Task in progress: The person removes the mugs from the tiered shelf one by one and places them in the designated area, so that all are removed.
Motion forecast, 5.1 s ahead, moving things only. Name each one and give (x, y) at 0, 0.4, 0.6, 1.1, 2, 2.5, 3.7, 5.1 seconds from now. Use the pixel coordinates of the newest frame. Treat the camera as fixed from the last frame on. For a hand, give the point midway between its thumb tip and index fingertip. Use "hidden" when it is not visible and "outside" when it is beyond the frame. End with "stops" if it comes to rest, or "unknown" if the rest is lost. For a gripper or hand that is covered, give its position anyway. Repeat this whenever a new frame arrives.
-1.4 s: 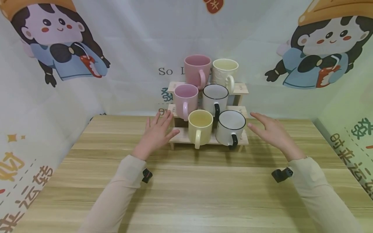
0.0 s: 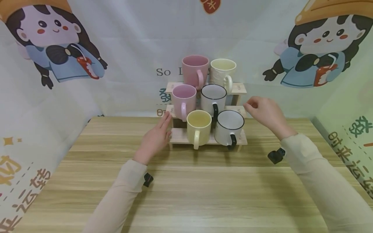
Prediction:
cream embossed mug: (223, 73) (223, 73) (223, 73) (223, 73) (222, 72) (222, 72) (228, 71) (264, 85)
right hand: (237, 107) (233, 105) (232, 104) (230, 101) (221, 86) (221, 86) (228, 84) (261, 98)

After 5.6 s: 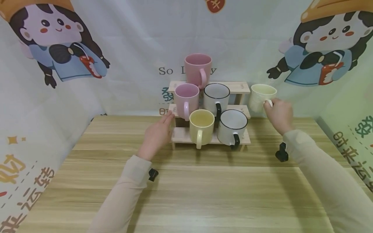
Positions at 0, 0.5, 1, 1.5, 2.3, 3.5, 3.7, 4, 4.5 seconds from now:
cream embossed mug: (262, 98) (256, 106) (255, 112) (254, 112) (254, 112) (250, 112) stops
right hand: (258, 107) (253, 114) (251, 118) (248, 120) (247, 124) (253, 110) (253, 107) (250, 103) (238, 96)

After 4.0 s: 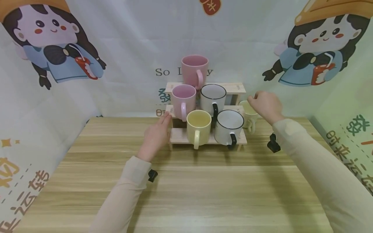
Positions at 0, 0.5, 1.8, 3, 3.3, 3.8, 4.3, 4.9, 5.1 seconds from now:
large dusty pink mug: (195, 71) (195, 71) (195, 71) (194, 71) (194, 70) (203, 60) (219, 60) (234, 63) (239, 63)
right hand: (246, 103) (235, 97) (203, 81) (193, 81) (193, 79) (202, 69) (217, 69) (231, 71) (236, 72)

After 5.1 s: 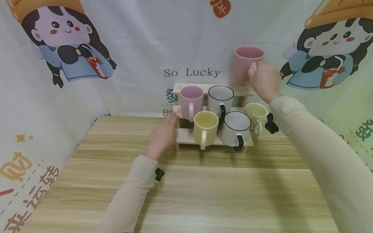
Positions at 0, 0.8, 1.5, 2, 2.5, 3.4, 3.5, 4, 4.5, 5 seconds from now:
large dusty pink mug: (247, 65) (269, 73) (281, 83) (285, 94) (284, 102) (279, 113) stops
right hand: (244, 74) (264, 81) (276, 91) (278, 99) (277, 107) (273, 118) stops

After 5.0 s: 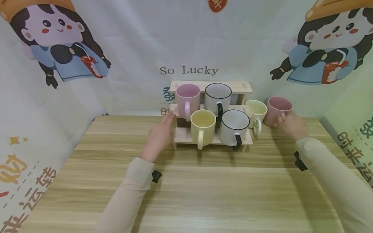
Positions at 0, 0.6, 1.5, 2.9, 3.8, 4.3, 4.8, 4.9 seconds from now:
right hand: (272, 117) (271, 116) (260, 111) (238, 107) (221, 108) (215, 110) stops

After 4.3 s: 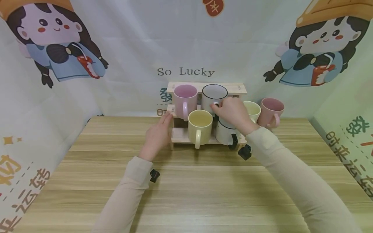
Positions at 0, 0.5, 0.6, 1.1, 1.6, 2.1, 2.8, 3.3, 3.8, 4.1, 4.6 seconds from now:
white mug with black rim and handle: (214, 99) (214, 99) (214, 99) (214, 98) (219, 92) (231, 88) (256, 95) (267, 106) (272, 114) (272, 117) (269, 124)
right hand: (212, 110) (210, 110) (210, 110) (210, 108) (216, 102) (228, 99) (252, 107) (262, 116) (267, 123) (267, 126) (264, 130)

